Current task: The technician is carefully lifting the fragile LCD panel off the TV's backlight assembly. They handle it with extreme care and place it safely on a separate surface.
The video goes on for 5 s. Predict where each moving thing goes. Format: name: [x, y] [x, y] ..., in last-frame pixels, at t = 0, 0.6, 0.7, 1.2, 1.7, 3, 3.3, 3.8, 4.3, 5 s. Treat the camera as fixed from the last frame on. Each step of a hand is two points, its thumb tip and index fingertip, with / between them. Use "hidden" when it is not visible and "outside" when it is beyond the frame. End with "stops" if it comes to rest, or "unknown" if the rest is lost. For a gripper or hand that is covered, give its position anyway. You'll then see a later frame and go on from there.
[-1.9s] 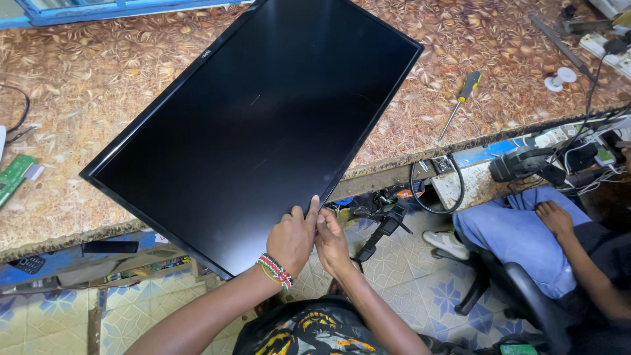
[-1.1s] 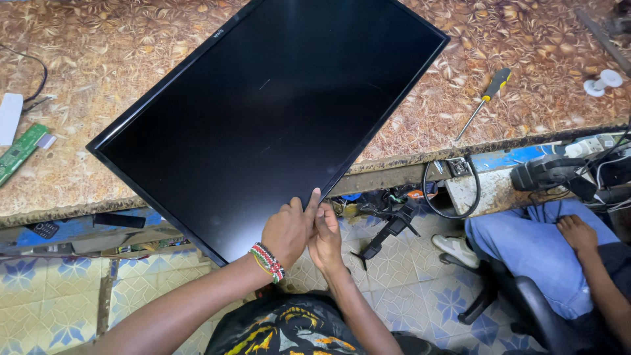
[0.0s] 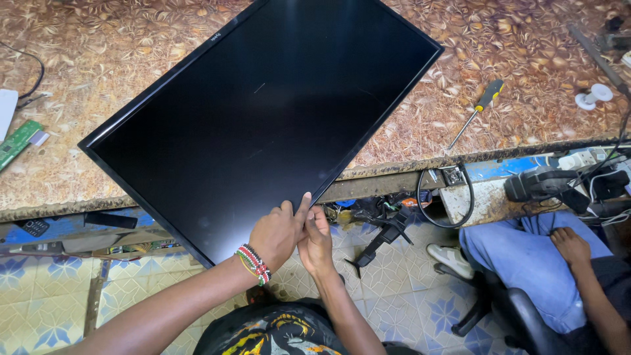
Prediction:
black flat-screen TV panel with bezel: [266, 111] [267, 114] [267, 114] [266, 114] [266, 114] [265, 115] [264, 115] [263, 115] [263, 122] [260, 123]
left hand: [308, 236]/[308, 202] [305, 230]/[308, 203] [305, 230]/[308, 203] [301, 228]/[306, 203] [297, 235]/[307, 203] [291, 235]/[307, 203] [291, 239]/[307, 206] [303, 225]/[316, 189] [315, 205]/[326, 180] [324, 199]/[335, 173]
right hand: [314, 219]/[309, 220] [314, 215]/[309, 217] [312, 214]/[307, 215] [314, 217]/[310, 210] [315, 216]/[307, 211] [314, 212]/[306, 213] [317, 215]/[310, 212] [336, 192]/[328, 190] stops

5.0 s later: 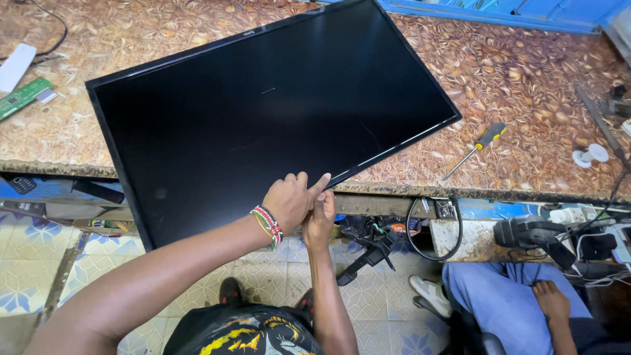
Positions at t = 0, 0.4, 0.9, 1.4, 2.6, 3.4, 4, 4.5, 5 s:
black flat-screen TV panel with bezel: [264, 120] [268, 120] [267, 118] [265, 120] [261, 126] [265, 128] [255, 127] stops
left hand: [312, 206]/[328, 183] [304, 208]/[328, 181] [295, 212]/[324, 184] [251, 219]/[277, 187] [340, 210]/[359, 191] [330, 213]/[359, 194] [336, 219]/[357, 194] [323, 214]/[356, 192] [324, 211]/[355, 192]
right hand: [324, 199]/[318, 198] [326, 195]/[317, 193] [339, 199]/[332, 194] [362, 191]/[355, 201] [350, 209]/[345, 202] [351, 209]/[348, 205] [352, 210]/[348, 207] [351, 207]/[348, 203] [354, 210]/[351, 202]

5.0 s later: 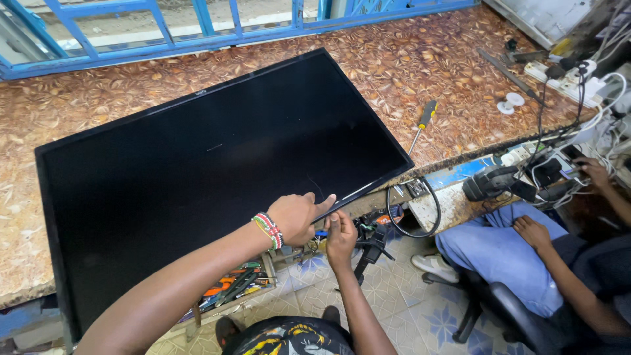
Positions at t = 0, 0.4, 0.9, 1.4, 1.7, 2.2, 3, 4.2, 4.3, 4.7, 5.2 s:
black flat-screen TV panel with bezel: [219, 180] [218, 181] [220, 178] [212, 174] stops
left hand: [311, 231]/[332, 204] [284, 242]/[304, 216] [200, 286]/[230, 237] [172, 289]/[180, 235] [166, 285]/[171, 233] [340, 253]/[349, 225] [364, 231]/[372, 211] [357, 239]/[372, 213] [359, 240]/[372, 213] [361, 229]/[375, 211] [351, 231]/[370, 208]
right hand: [337, 219]/[331, 213] [366, 214]/[358, 212] [391, 184]/[384, 199] [377, 208]/[371, 221] [373, 222]/[366, 237] [370, 229]/[369, 225] [374, 225]/[370, 225] [371, 228]/[367, 231] [370, 227]/[368, 230] [371, 223]/[369, 226] [401, 217]/[396, 218]

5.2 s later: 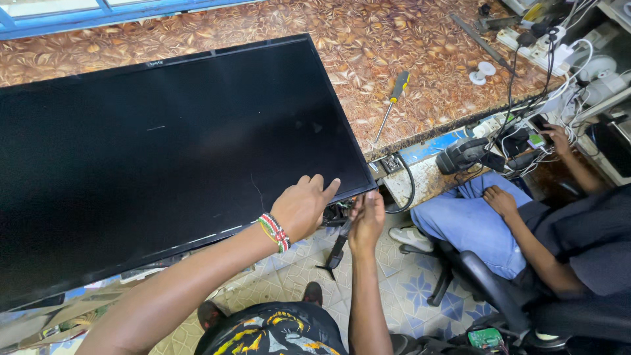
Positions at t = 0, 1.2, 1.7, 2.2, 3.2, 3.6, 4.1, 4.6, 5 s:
black flat-screen TV panel with bezel: [158, 164] [114, 150] [124, 155] [137, 158] [125, 159] [124, 156] [139, 154] [120, 139] [127, 139]
small clear-handled screwdriver: hidden [307, 268] [320, 276] [322, 276] [323, 276] [325, 274] [325, 278] [330, 278] [324, 279]
left hand: [319, 215]/[338, 190] [198, 265]/[181, 201] [152, 261]/[128, 213] [123, 258]/[123, 212] outside outside outside unknown
right hand: [372, 197]/[367, 198] [311, 236]/[314, 229] [323, 246]/[319, 243] [322, 243]/[323, 242] [319, 239]/[320, 238] [319, 239]/[319, 238] [322, 244]/[322, 241] [331, 247]/[318, 242] [321, 250]/[315, 246]

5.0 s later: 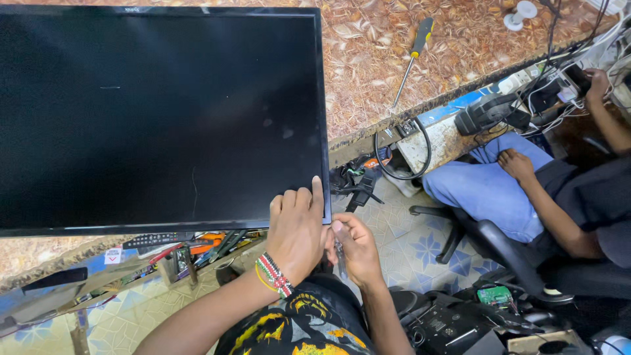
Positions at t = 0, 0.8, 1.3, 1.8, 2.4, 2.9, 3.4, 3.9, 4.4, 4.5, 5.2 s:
black flat-screen TV panel with bezel: [113, 120] [115, 120] [118, 120] [119, 121] [119, 121] [120, 121] [123, 120] [146, 119] [149, 121] [150, 121] [122, 118]
small clear-handled screwdriver: [341, 258] [333, 251] [333, 252] [332, 251] [335, 250] [335, 248] [334, 246] [333, 240] [340, 243] [343, 244] [337, 251]
left hand: [327, 233]/[319, 185] [325, 216]/[323, 182] [322, 218]/[322, 186] [320, 220]/[322, 186] [320, 220]/[321, 185] [319, 220]/[321, 186] [324, 219]/[321, 185] [327, 215]/[326, 183] [318, 217]/[329, 185] [316, 219]/[330, 187] [311, 226]/[319, 205]

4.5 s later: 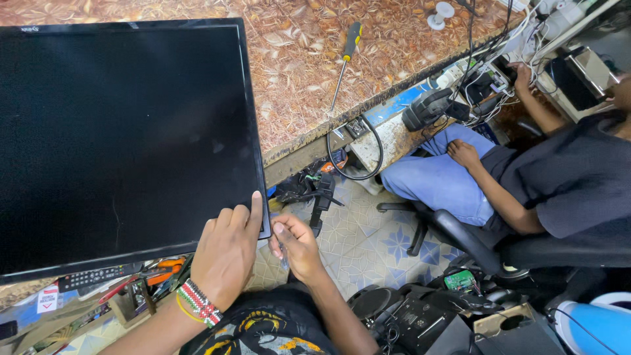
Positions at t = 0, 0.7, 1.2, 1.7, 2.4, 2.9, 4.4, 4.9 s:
black flat-screen TV panel with bezel: [33, 152] outside outside [32, 162] [34, 154] [42, 149] stops
left hand: [249, 236]/[260, 200] [243, 243]/[251, 220] [252, 251]/[252, 208] [271, 228]/[248, 195] [276, 232]/[254, 194] [271, 221]/[255, 192] [262, 224]/[254, 195] [276, 233]/[253, 194]
right hand: [276, 232]/[272, 233] [274, 242]/[266, 237] [274, 236]/[269, 228] [274, 225]/[270, 227] [270, 222]/[266, 221] [264, 219]/[267, 219] [272, 227]/[269, 221] [272, 226]/[273, 219]

